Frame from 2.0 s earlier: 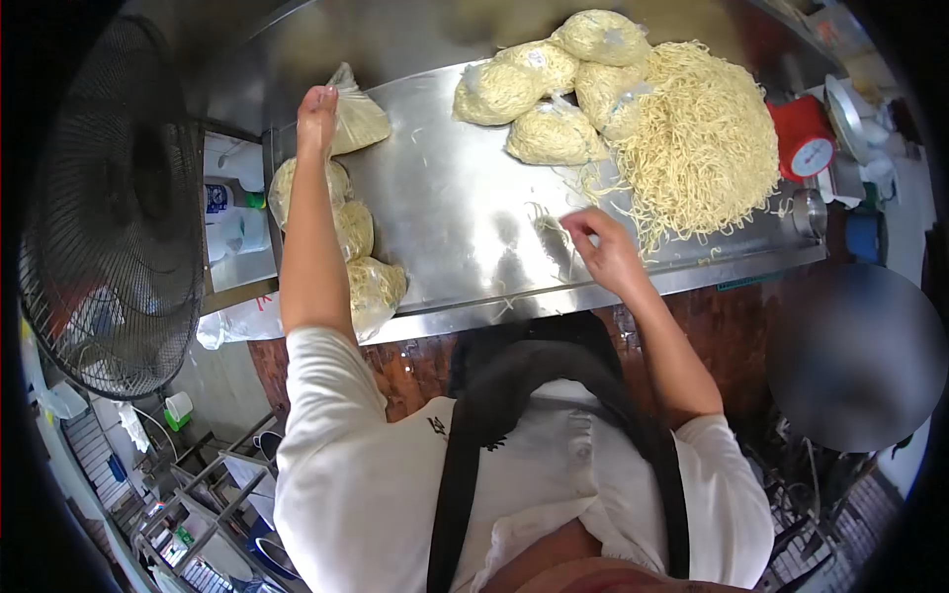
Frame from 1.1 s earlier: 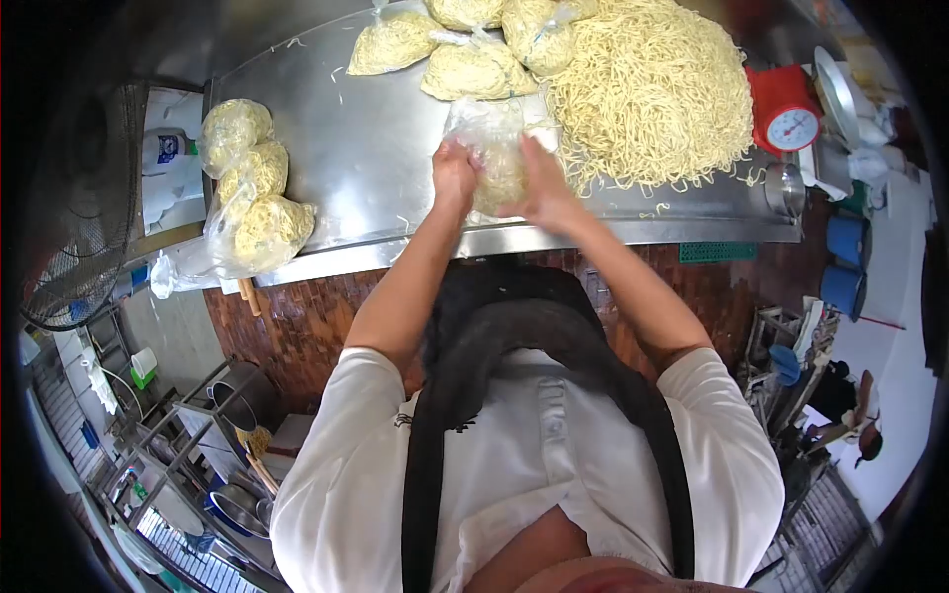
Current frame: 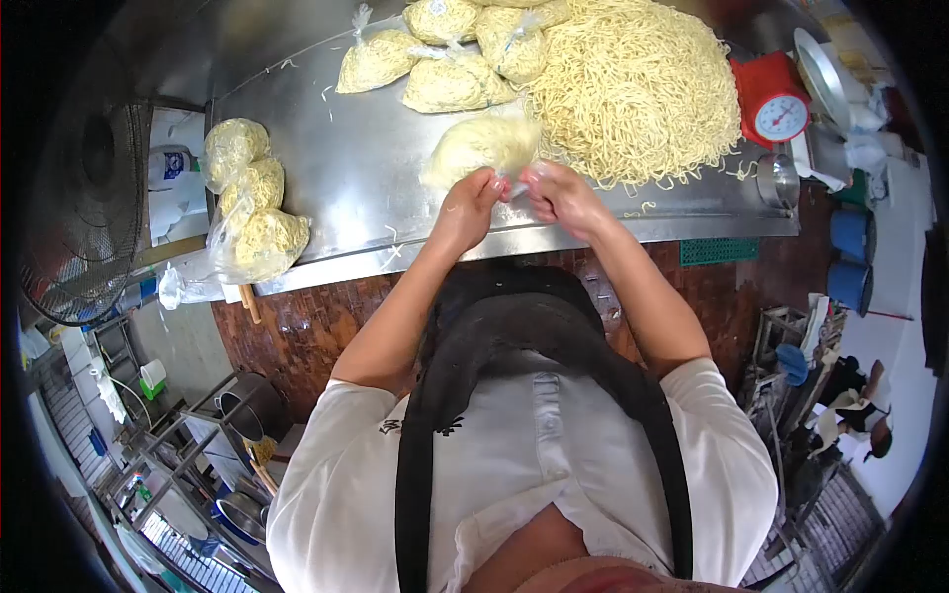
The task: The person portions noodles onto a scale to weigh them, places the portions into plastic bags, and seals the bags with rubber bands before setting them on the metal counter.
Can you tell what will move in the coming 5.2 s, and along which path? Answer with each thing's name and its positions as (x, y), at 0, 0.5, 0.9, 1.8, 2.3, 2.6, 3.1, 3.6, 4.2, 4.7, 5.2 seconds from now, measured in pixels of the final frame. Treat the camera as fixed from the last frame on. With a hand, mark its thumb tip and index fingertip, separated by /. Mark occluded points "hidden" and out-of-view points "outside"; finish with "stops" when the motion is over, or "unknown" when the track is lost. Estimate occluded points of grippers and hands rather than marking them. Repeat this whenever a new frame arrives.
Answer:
clear plastic bag of noodles: (482, 148) (487, 159) (488, 158) (496, 162) (477, 49) (392, 37) stops
clear plastic bag of noodles: (237, 150) (237, 150) (237, 150) (237, 150) (237, 150) (237, 151) (283, 128) (505, 177) (510, 178) (534, 131) (484, 139)
left hand: (497, 176)/(502, 188) (468, 188)/(475, 173) (466, 186)/(472, 171) (499, 182)/(501, 171) (388, 13)/(375, 4) (248, 141)/(213, 128) (208, 117)/(220, 115) (483, 182)/(478, 136) (490, 144)/(498, 147) (442, 129)/(469, 128) (497, 185)/(493, 188)
right hand: (523, 179)/(520, 191) (487, 173)/(486, 150) (482, 170)/(479, 149) (506, 181)/(508, 177) (488, 89)/(486, 80) (491, 170)/(488, 165) (403, 184)/(403, 128) (499, 178)/(496, 163) (487, 199)/(502, 181) (471, 175)/(463, 162) (511, 182)/(502, 177)

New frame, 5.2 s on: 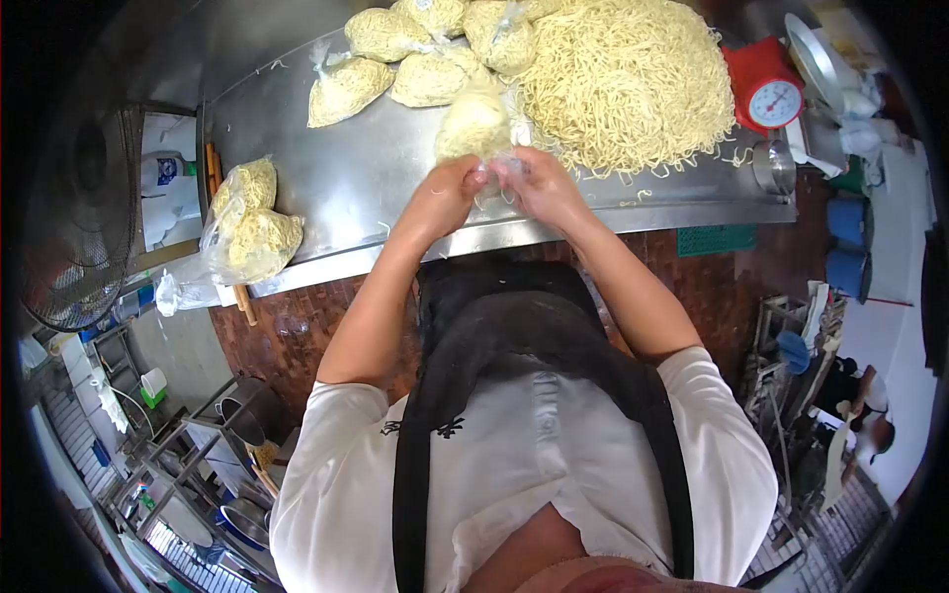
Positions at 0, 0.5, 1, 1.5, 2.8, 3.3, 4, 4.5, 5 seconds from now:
clear plastic bag of noodles: (474, 130) (487, 173) (487, 175) (491, 182) hidden (437, 33) stops
clear plastic bag of noodles: (262, 243) (262, 243) (262, 243) (262, 243) (262, 243) (303, 228) (492, 168) (486, 191) (494, 92)
left hand: (489, 174)/(485, 177) (465, 163)/(474, 152) (472, 165)/(472, 152) (473, 161)/(470, 141) (260, 136)/(210, 127) (267, 209)/(274, 213) (478, 154)/(480, 134) (442, 169)/(451, 166) (479, 124)/(506, 132)
right hand: (503, 171)/(494, 166) (482, 158)/(477, 142) (492, 161)/(483, 144) (491, 163)/(487, 142) (479, 128)/(478, 123) (407, 215)/(388, 168) (495, 178)/(498, 125) (490, 160)/(487, 160) (497, 179)/(489, 156)

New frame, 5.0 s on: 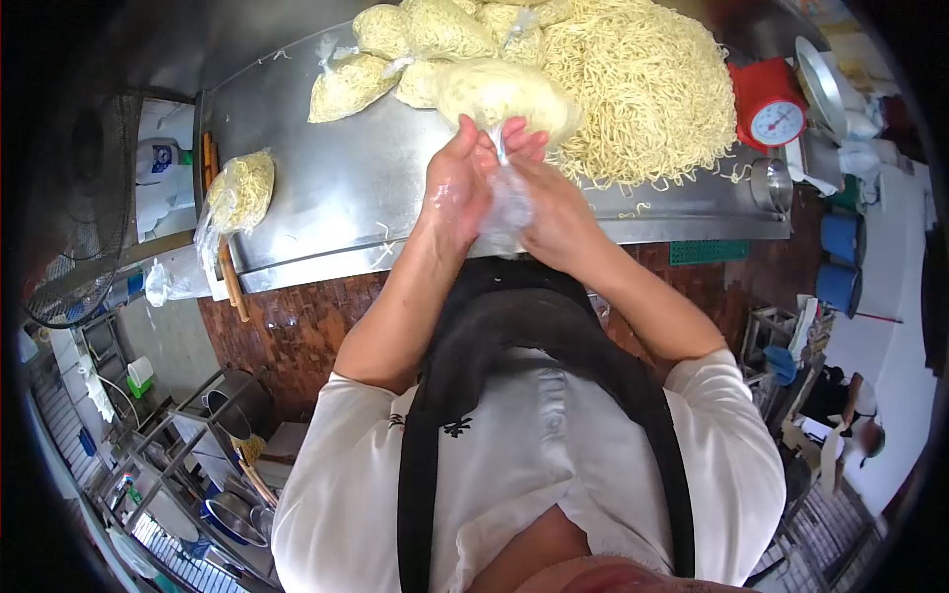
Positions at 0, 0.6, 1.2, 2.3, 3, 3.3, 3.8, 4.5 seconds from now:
clear plastic bag of noodles: (507, 101) (488, 184) (497, 188) (510, 46) outside stops
clear plastic bag of noodles: (240, 191) (240, 191) (240, 191) (240, 191) (237, 207) (388, 210) (401, 210) (406, 107)
left hand: (493, 135)/(519, 144) (469, 178)/(478, 169) (481, 170)/(483, 148) (437, 9)/(430, 17) (226, 185)/(230, 179) (298, 197)/(289, 159) (388, 170)/(397, 164) (328, 148)/(367, 155)
right hand: (509, 193)/(502, 169) (479, 161)/(478, 147) (489, 173)/(493, 151) (518, 138)/(518, 134) (349, 230)/(349, 177) (361, 222)/(370, 198) (370, 229)/(381, 181) (346, 197)/(339, 175)

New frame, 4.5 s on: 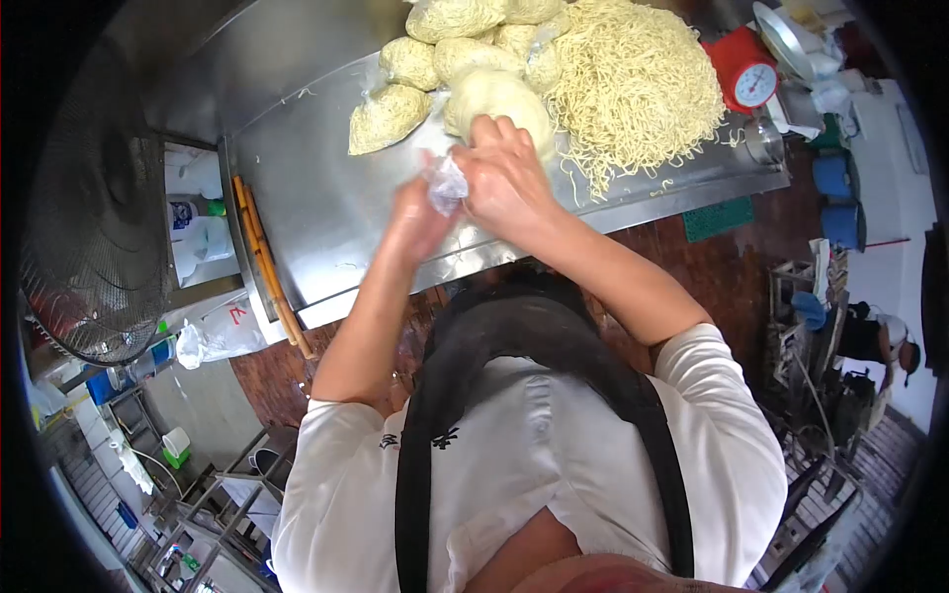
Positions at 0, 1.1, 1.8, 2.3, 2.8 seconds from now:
clear plastic bag of noodles: (500, 107) (523, 208) (527, 179) (532, 181) (543, 84)
left hand: (422, 150)/(459, 155) (507, 191)/(517, 184) (507, 177)/(499, 161) (527, 180)/(536, 169) (509, 32)/(523, 25)
right hand: (468, 182)/(455, 164) (517, 170)/(515, 163) (517, 181)/(513, 163) (541, 181)/(542, 177) (603, 237)/(612, 234)

